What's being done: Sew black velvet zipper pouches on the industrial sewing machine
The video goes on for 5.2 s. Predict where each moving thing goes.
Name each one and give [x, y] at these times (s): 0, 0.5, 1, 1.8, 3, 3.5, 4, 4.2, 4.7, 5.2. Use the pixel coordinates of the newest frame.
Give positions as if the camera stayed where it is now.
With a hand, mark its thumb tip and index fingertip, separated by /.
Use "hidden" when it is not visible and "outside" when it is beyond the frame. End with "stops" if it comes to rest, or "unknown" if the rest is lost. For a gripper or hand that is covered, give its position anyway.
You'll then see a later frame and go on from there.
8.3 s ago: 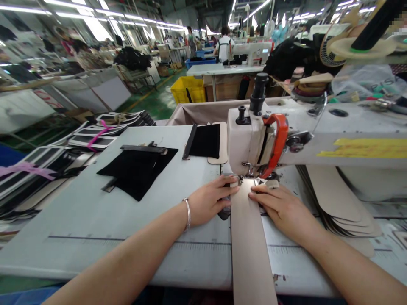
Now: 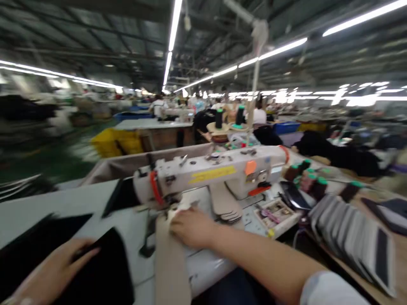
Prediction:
beige rounded strip: [172, 263] [181, 269] [182, 272] [183, 272] [179, 268] [181, 267] [181, 264] [181, 261] [179, 257] [178, 256]
black velvet zipper panel: hidden [150, 285] [150, 289] [154, 285] [149, 277] [147, 282] [149, 277] [149, 275] [149, 265] [148, 265]
right hand: [178, 237]/[175, 238] [183, 235]/[170, 235] [178, 241]/[168, 234] [178, 241]/[168, 229] [179, 253]/[167, 244] [180, 252]/[166, 243] [180, 249]/[166, 243] [182, 253]/[170, 246] [199, 292]/[180, 287] [195, 292]/[169, 293]

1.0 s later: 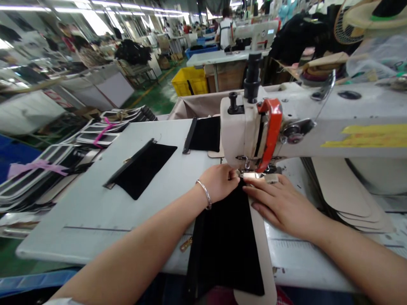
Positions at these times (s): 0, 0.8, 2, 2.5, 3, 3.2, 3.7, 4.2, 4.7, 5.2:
beige rounded strip: [259, 241] [260, 242] [260, 242] [260, 239] [260, 235] [260, 232] [258, 228] [258, 227] [255, 212] [251, 192]
black velvet zipper panel: [226, 237] [229, 234] [226, 231] [223, 231] [225, 227] [225, 225] [225, 217] [224, 217] [224, 201] [221, 184]
left hand: [237, 178]/[233, 184] [236, 174]/[234, 176] [239, 227]/[245, 218] [237, 197]/[244, 187] [236, 193]/[243, 187] [236, 202]/[244, 193] [242, 273]/[252, 268] [242, 236]/[254, 222] [245, 230]/[252, 211] [241, 228]/[249, 222]
right hand: [255, 205]/[243, 192] [255, 206]/[244, 187] [257, 220]/[243, 203] [258, 220]/[242, 203] [258, 217]/[242, 202] [261, 223]/[246, 208] [284, 281]/[261, 263] [280, 282]/[249, 264] [273, 262]/[249, 245] [272, 257]/[252, 237]

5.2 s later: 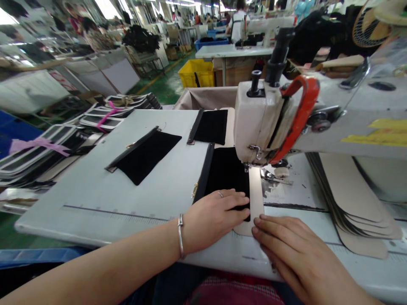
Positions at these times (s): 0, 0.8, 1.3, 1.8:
beige rounded strip: [256, 186] [255, 171] stops
black velvet zipper panel: [225, 176] [223, 162] [221, 152] [220, 147]
left hand: [242, 221]/[251, 216] [243, 201]/[248, 198] [242, 185]/[246, 185] [238, 175]/[243, 177]
right hand: [272, 252]/[253, 230] [266, 224]/[252, 209] [261, 205]/[251, 192] [258, 194]/[250, 181]

